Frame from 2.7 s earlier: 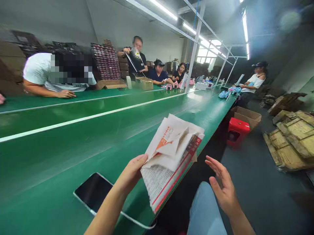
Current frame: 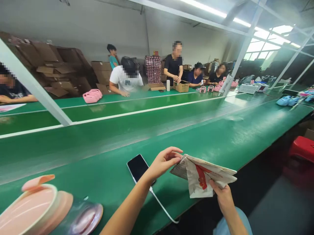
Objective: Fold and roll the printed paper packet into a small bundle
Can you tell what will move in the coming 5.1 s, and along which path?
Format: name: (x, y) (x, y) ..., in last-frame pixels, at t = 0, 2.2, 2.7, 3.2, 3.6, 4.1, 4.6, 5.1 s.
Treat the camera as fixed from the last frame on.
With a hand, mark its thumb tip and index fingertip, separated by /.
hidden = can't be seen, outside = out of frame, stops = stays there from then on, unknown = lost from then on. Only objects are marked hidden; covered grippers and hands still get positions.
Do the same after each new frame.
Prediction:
red and white printed paper packet: (203, 174) (210, 184) (205, 173) (199, 185) (198, 182) (199, 176) (199, 187) (208, 188)
left hand: (181, 159)/(182, 154) (188, 187)/(189, 157) (183, 165)/(176, 140) (182, 157)/(178, 157) (183, 157)/(183, 150) (183, 154)/(183, 152) (189, 164)/(190, 162) (191, 163)/(192, 163)
right hand: (209, 179)/(209, 174) (221, 190)/(219, 186) (225, 186)/(221, 176) (244, 211)/(229, 173) (217, 202)/(206, 188) (226, 184)/(219, 178) (224, 186)/(219, 177) (233, 186)/(230, 180)

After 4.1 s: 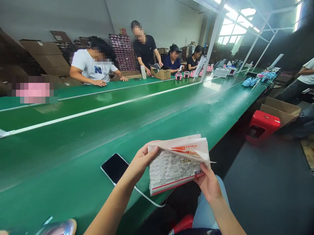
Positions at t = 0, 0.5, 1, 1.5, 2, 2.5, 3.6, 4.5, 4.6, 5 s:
red and white printed paper packet: (178, 163) (178, 173) (186, 171) (183, 164) (180, 163) (182, 156) (180, 173) (180, 184) (181, 180) (179, 181)
left hand: (159, 146)/(161, 143) (165, 155)/(169, 151) (167, 154)/(170, 153) (166, 149)/(167, 150) (165, 155)/(168, 154) (172, 157)/(171, 151) (164, 165)/(164, 164) (168, 154)/(171, 153) (168, 152)/(173, 153) (171, 165)/(170, 148)
right hand: (201, 163)/(196, 160) (200, 166)/(197, 158) (207, 163)/(206, 159) (200, 172)/(199, 161) (195, 169)/(191, 164) (193, 163)/(191, 159) (215, 169)/(196, 162) (195, 178)/(189, 173) (197, 176)/(191, 169) (198, 177)/(187, 172)

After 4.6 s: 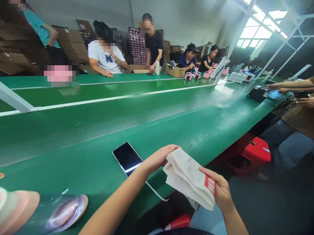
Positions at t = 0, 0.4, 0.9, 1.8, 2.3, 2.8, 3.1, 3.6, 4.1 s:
red and white printed paper packet: (189, 178) (187, 179) (186, 164) (189, 172) (196, 175) (189, 194) (185, 193) (191, 224) (196, 210)
left hand: (179, 148)/(182, 151) (182, 162)/(179, 145) (178, 149)/(177, 143) (179, 157)/(176, 151) (186, 183)/(184, 179) (187, 180)/(181, 177) (183, 175)/(176, 176) (182, 205)/(171, 218) (184, 201)/(180, 217)
right hand: (206, 178)/(201, 170) (205, 179)/(195, 171) (204, 171)/(193, 160) (201, 162)/(199, 162) unknown

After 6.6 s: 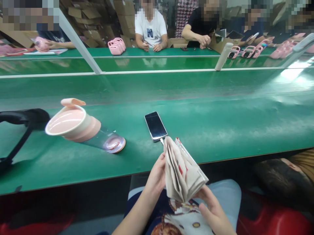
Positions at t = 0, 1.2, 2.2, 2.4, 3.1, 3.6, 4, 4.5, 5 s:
red and white printed paper packet: (183, 172) (202, 139) (195, 143) stops
left hand: (172, 155)/(170, 153) (194, 135)/(189, 127) (187, 125)/(194, 131) (188, 126)/(194, 131) (189, 126)/(193, 129) (189, 126)/(192, 131) (192, 128)/(192, 130) stops
right hand: (199, 206)/(192, 185) (210, 149)/(209, 144) (207, 153)/(203, 146) (206, 153)/(203, 147) (207, 153)/(204, 148) (206, 153)/(204, 148) stops

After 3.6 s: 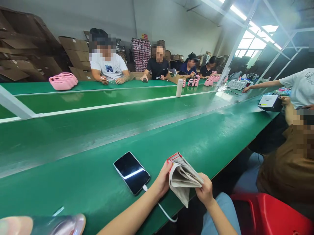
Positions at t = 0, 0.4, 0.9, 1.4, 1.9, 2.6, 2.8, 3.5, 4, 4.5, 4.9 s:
red and white printed paper packet: (184, 176) (184, 176) (183, 176) (183, 176) (182, 179) (182, 180) (179, 183) (178, 173) (178, 174) (179, 175) (182, 186)
right hand: (196, 182)/(192, 177) (196, 181)/(192, 177) (195, 180)/(192, 176) (195, 180)/(192, 176) (193, 184)/(188, 177) (194, 190)/(190, 178) (197, 191)/(189, 178) (193, 184)/(191, 183) (193, 185)/(188, 179) (194, 185)/(189, 181) (211, 183)/(194, 179)

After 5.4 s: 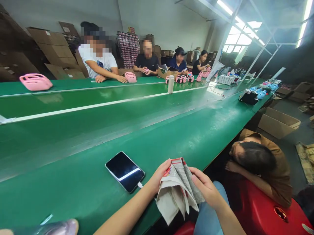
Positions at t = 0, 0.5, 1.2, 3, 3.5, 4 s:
red and white printed paper packet: (178, 188) (179, 193) (175, 194) hidden hidden (177, 189)
left hand: (173, 159)/(177, 164) (179, 165)/(182, 168) (176, 165)/(180, 166) unknown
right hand: (190, 177)/(182, 169) (196, 172)/(189, 157) (193, 183)/(178, 180) unknown

